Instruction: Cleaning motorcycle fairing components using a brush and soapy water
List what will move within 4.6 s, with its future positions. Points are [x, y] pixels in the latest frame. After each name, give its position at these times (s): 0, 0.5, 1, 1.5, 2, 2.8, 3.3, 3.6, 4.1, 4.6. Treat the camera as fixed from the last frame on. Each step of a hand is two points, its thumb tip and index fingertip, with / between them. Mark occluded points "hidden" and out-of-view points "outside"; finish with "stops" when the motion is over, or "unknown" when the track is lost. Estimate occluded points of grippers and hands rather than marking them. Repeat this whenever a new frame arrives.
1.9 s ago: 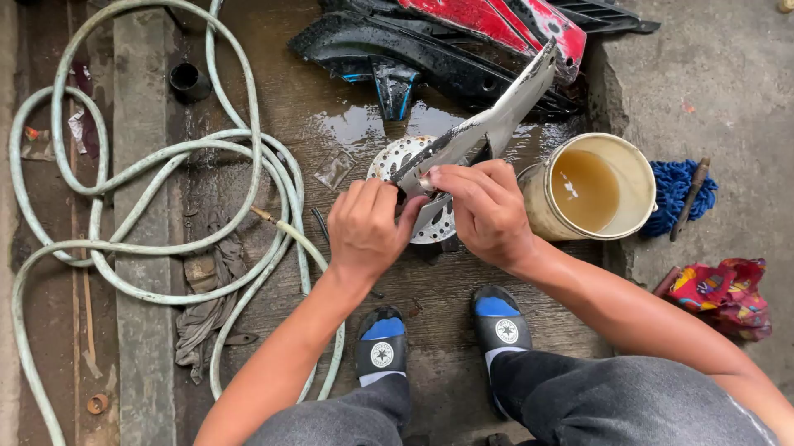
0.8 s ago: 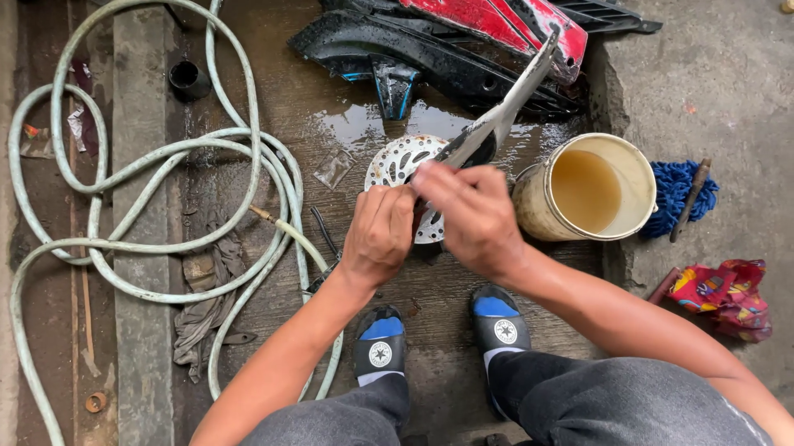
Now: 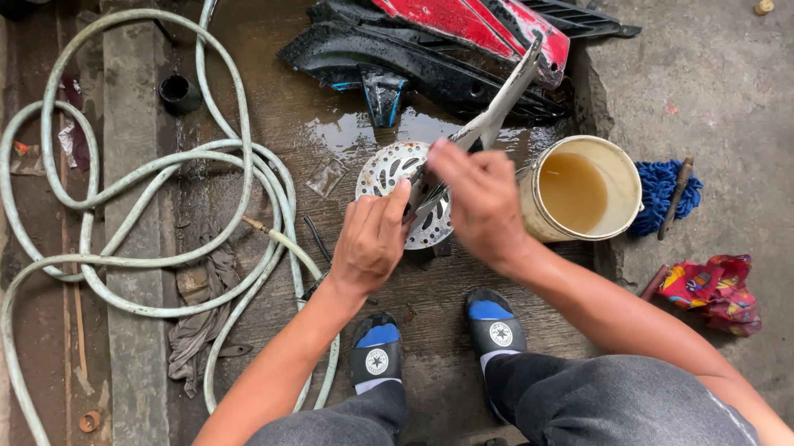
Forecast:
long grey fairing panel: [464, 139] [451, 157] [452, 155] [452, 156] [449, 157] [450, 159] stops
right hand: [458, 170]/[422, 153] [485, 143]/[459, 124] [494, 143]/[470, 123] [498, 139]/[471, 125] [496, 136]/[465, 123] [495, 143]/[464, 125] [493, 149]/[463, 133] [498, 143]/[470, 123] [496, 144]/[463, 129] [487, 145]/[455, 133]

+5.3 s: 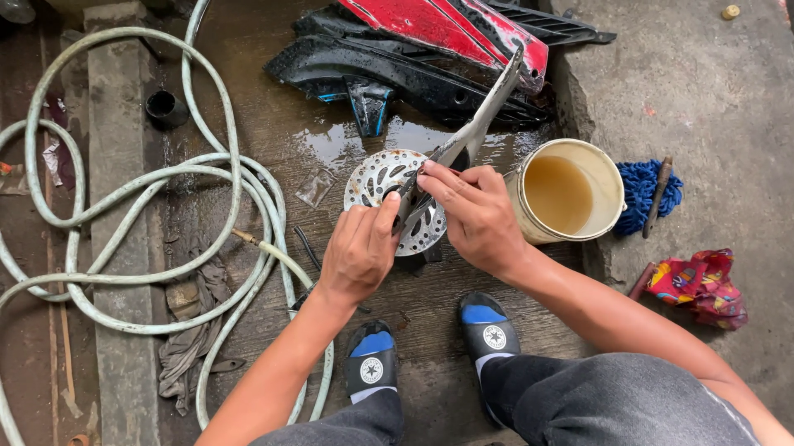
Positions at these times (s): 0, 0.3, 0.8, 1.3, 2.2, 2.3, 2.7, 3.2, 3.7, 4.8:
long grey fairing panel: [449, 154] [445, 159] [445, 163] [421, 194] [432, 172] [430, 177] [438, 168] [424, 184] [416, 185] [405, 191]
left hand: [399, 217]/[399, 189] [389, 216]/[395, 187] [386, 221]/[400, 194] [393, 218]/[401, 195] [395, 214]/[415, 185] [394, 213]/[414, 184] [395, 218]/[409, 187] [367, 221]/[375, 193] [362, 196]/[396, 169] [367, 192]/[396, 163]
right hand: [446, 189]/[411, 177] [445, 196]/[408, 184] [433, 204]/[398, 196] [449, 185]/[416, 172] [474, 157]/[444, 137] [466, 165]/[432, 150] [477, 155]/[448, 135] [488, 156]/[461, 134] [462, 169]/[431, 150] [442, 183]/[407, 164]

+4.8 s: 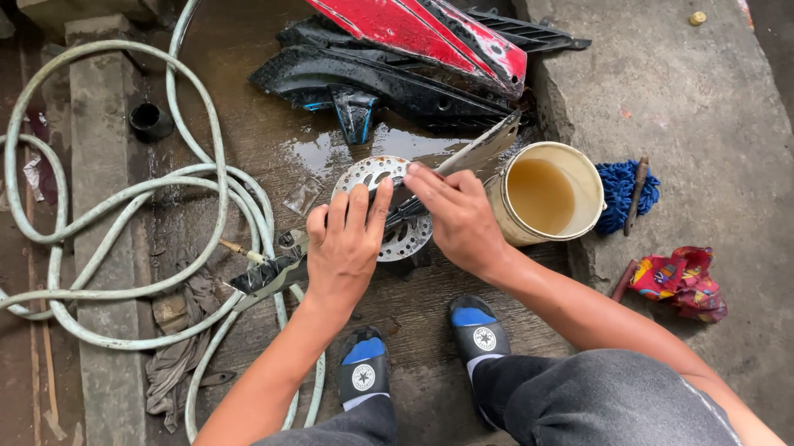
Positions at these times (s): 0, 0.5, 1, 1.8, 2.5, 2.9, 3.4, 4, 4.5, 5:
long grey fairing panel: [397, 202] [407, 189] [408, 188] [411, 184] [412, 185] [412, 185] [409, 186] [412, 187] stops
right hand: [432, 194]/[397, 176] [475, 167]/[451, 148] [481, 160]/[459, 143] [481, 162]/[456, 144] [489, 156]/[463, 138] [490, 153]/[466, 136] [481, 158]/[460, 138] [485, 165]/[465, 139] [502, 148]/[485, 117] [514, 140]/[502, 105]

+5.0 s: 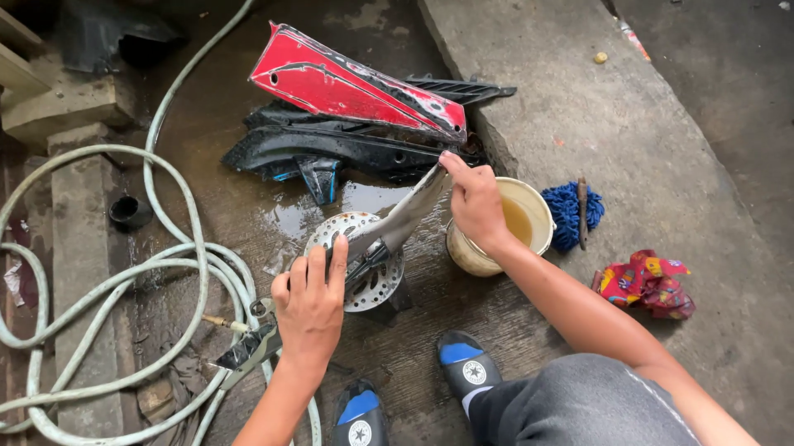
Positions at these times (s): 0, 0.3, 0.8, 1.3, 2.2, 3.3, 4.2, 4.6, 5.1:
right hand: [457, 188]/[440, 160] [459, 185]/[443, 157] [449, 191]/[427, 173] [429, 209]/[403, 195] [410, 220]/[382, 210] [405, 228]/[378, 218] [415, 210]/[391, 196] [405, 227]/[378, 215] [421, 210]/[395, 196]

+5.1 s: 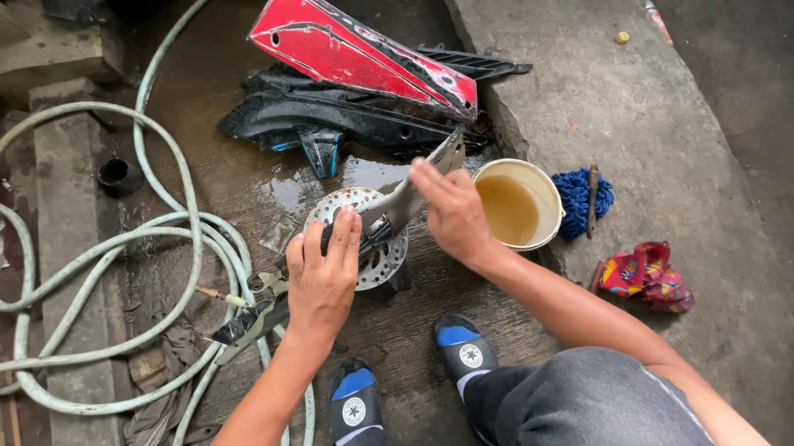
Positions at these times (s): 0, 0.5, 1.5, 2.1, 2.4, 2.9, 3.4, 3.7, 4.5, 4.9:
right hand: [433, 188]/[408, 172] [452, 167]/[427, 152] [457, 175]/[433, 155] [444, 190]/[418, 173] [437, 197]/[409, 183] [434, 200]/[409, 179] [436, 202]/[413, 174] [427, 202]/[405, 177] [413, 205]/[384, 190] [395, 211]/[359, 199]

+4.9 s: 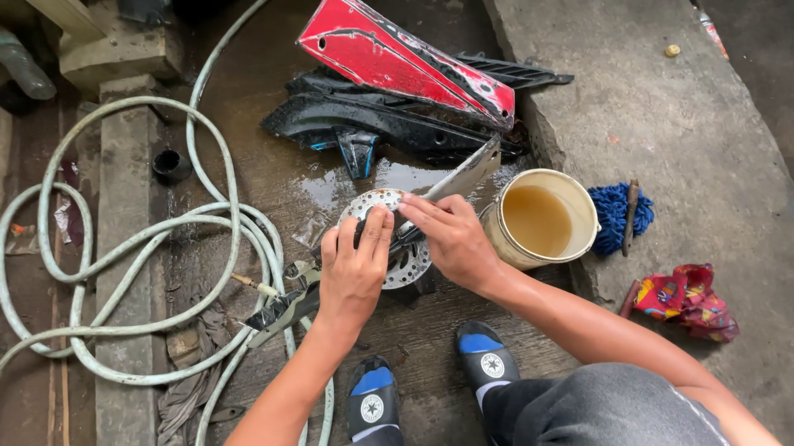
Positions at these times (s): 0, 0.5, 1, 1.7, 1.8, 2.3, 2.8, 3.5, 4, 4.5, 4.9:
left hand: [372, 232]/[390, 210] [373, 229]/[390, 207] [382, 226]/[391, 208] [382, 231]/[393, 209] [381, 229]/[394, 207] [384, 240]/[389, 209] [385, 242]/[389, 212] [373, 234]/[387, 213] [368, 236]/[386, 212] [364, 235]/[384, 210] [361, 234]/[383, 209]
right hand: [427, 217]/[394, 204] [430, 218]/[397, 205] [435, 217]/[404, 199] [444, 209]/[418, 192] [437, 213]/[410, 196] [445, 213]/[425, 189] [452, 212]/[430, 187] [446, 209]/[419, 191] [466, 190]/[439, 174] [490, 168]/[468, 148] [456, 200]/[428, 182]

